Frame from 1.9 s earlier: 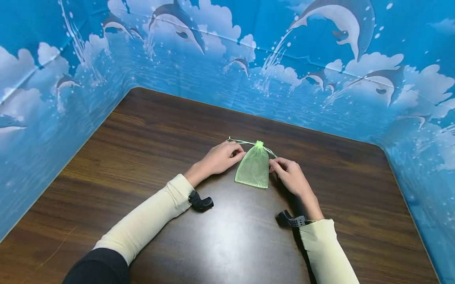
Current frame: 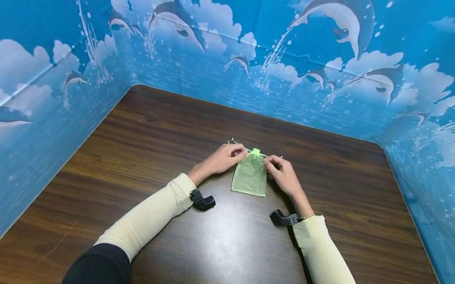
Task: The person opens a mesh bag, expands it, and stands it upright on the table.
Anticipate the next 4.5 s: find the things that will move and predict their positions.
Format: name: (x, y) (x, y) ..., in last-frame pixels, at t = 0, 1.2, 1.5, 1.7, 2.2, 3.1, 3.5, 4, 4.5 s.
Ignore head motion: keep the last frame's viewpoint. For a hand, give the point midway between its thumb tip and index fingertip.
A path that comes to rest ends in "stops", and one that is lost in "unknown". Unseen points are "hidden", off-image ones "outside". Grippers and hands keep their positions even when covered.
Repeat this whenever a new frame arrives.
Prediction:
green mesh drawstring bag: (251, 174) (251, 181) (252, 184) (254, 184) (255, 178) (252, 181) stops

